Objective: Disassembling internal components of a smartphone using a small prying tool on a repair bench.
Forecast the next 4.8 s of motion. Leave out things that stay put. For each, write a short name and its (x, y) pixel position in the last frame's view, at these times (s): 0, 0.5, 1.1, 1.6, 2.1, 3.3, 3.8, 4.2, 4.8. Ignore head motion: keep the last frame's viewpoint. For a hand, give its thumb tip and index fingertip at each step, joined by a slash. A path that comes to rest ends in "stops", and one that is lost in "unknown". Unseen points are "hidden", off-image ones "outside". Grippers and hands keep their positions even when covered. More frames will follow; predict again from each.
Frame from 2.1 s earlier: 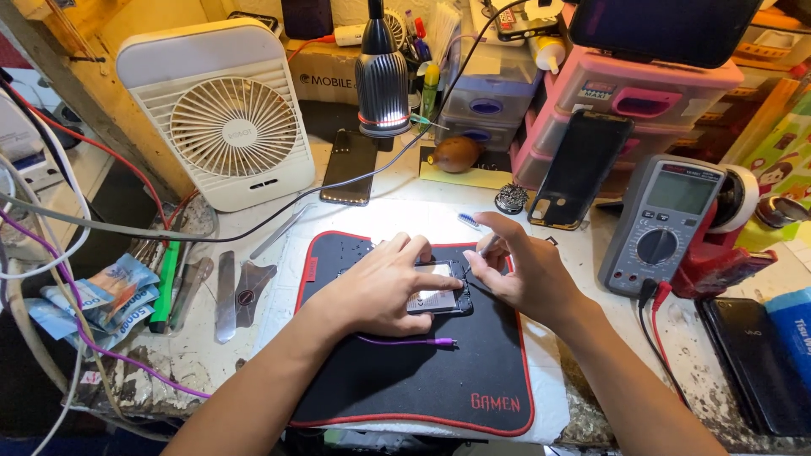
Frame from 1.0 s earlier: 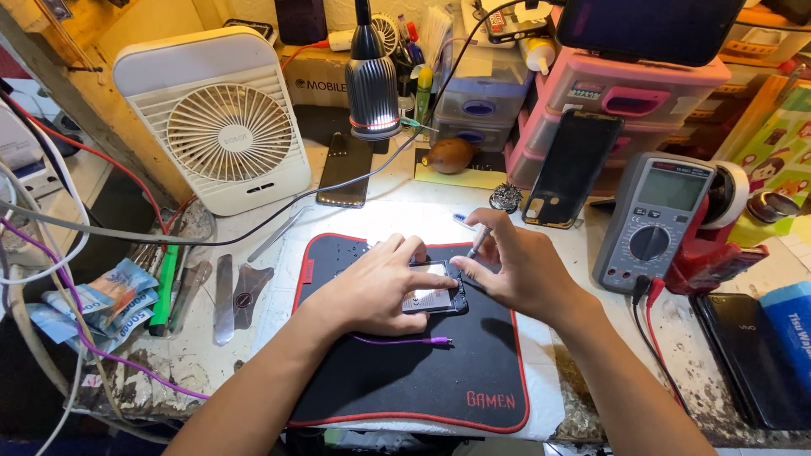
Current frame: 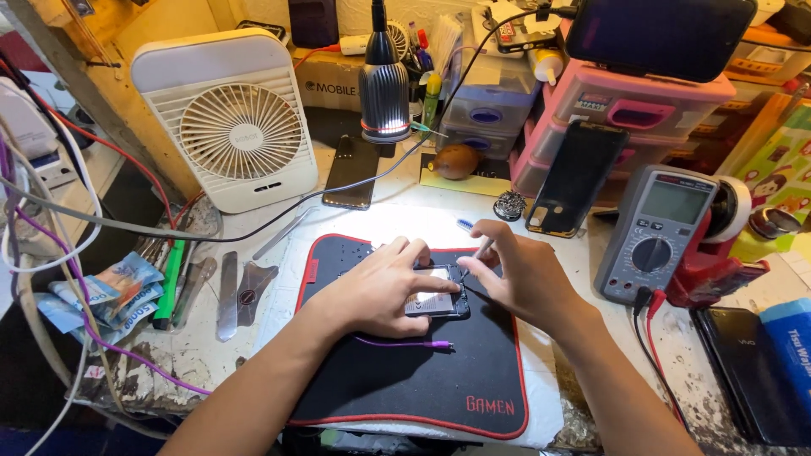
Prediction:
small silver precision screwdriver: (479, 253) (480, 251) (434, 229) (459, 199) (484, 239) (405, 235) (400, 240) (423, 227) (445, 222)
left hand: (429, 322)/(456, 290) (427, 323)/(453, 291) (427, 326)/(451, 292) (427, 321)/(450, 284) (424, 302)/(442, 276) (360, 251)/(353, 252) (350, 234)/(351, 243) (357, 231)/(362, 239) (382, 237)/(386, 242)
right hand: (471, 268)/(472, 231) (472, 265)/(477, 235) (460, 244)/(459, 238) (456, 224)/(455, 155) (465, 259)/(490, 208) (388, 250)/(408, 216) (388, 254)/(404, 222) (403, 237)/(431, 204) (429, 226)/(464, 194)

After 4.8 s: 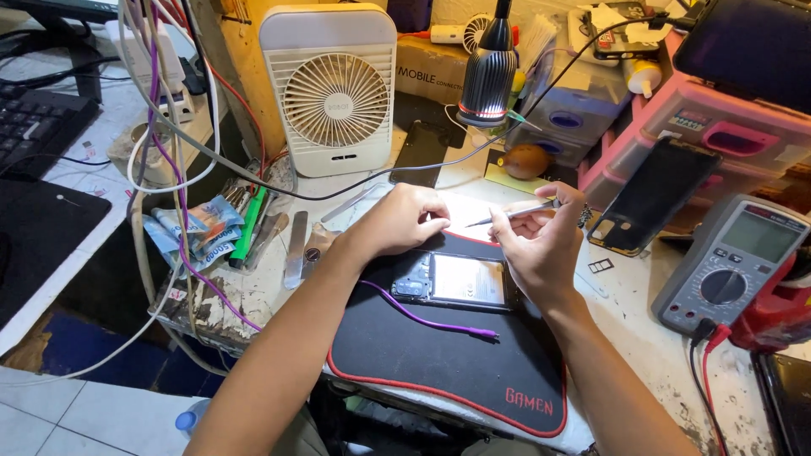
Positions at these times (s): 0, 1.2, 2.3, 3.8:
small silver precision screwdriver: (513, 214) (455, 225) (476, 219) (547, 254)
left hand: (445, 219)/(448, 225) (421, 239)/(426, 237) (435, 237)/(439, 237) (457, 260)/(463, 253)
right hand: (496, 215)/(539, 189) (437, 232)/(464, 203) (456, 229)/(486, 199) (529, 266)/(545, 219)

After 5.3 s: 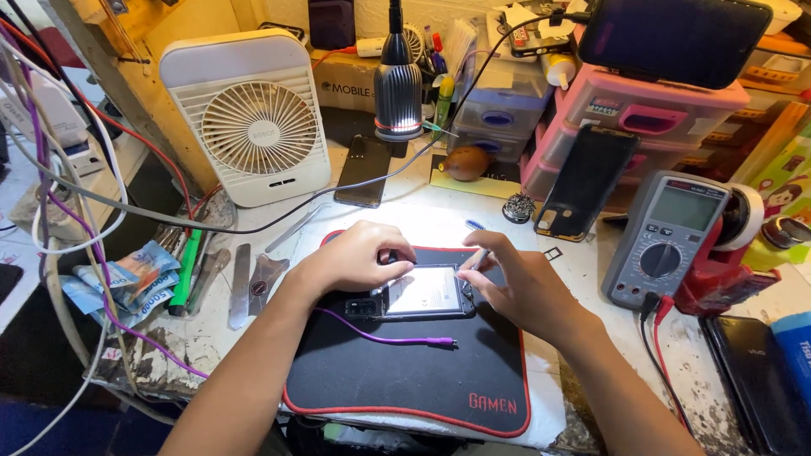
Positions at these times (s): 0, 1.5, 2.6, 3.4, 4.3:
small silver precision screwdriver: (480, 263) (480, 258) (476, 260) (467, 245) (424, 246)
left hand: (408, 267)/(414, 259) (409, 265)/(416, 258) (409, 265)/(416, 258) (372, 222)/(378, 225) (339, 235)/(363, 245)
right hand: (468, 283)/(466, 242) (468, 277)/(473, 239) (473, 284)/(467, 244) (449, 254)/(476, 232) (416, 260)/(438, 242)

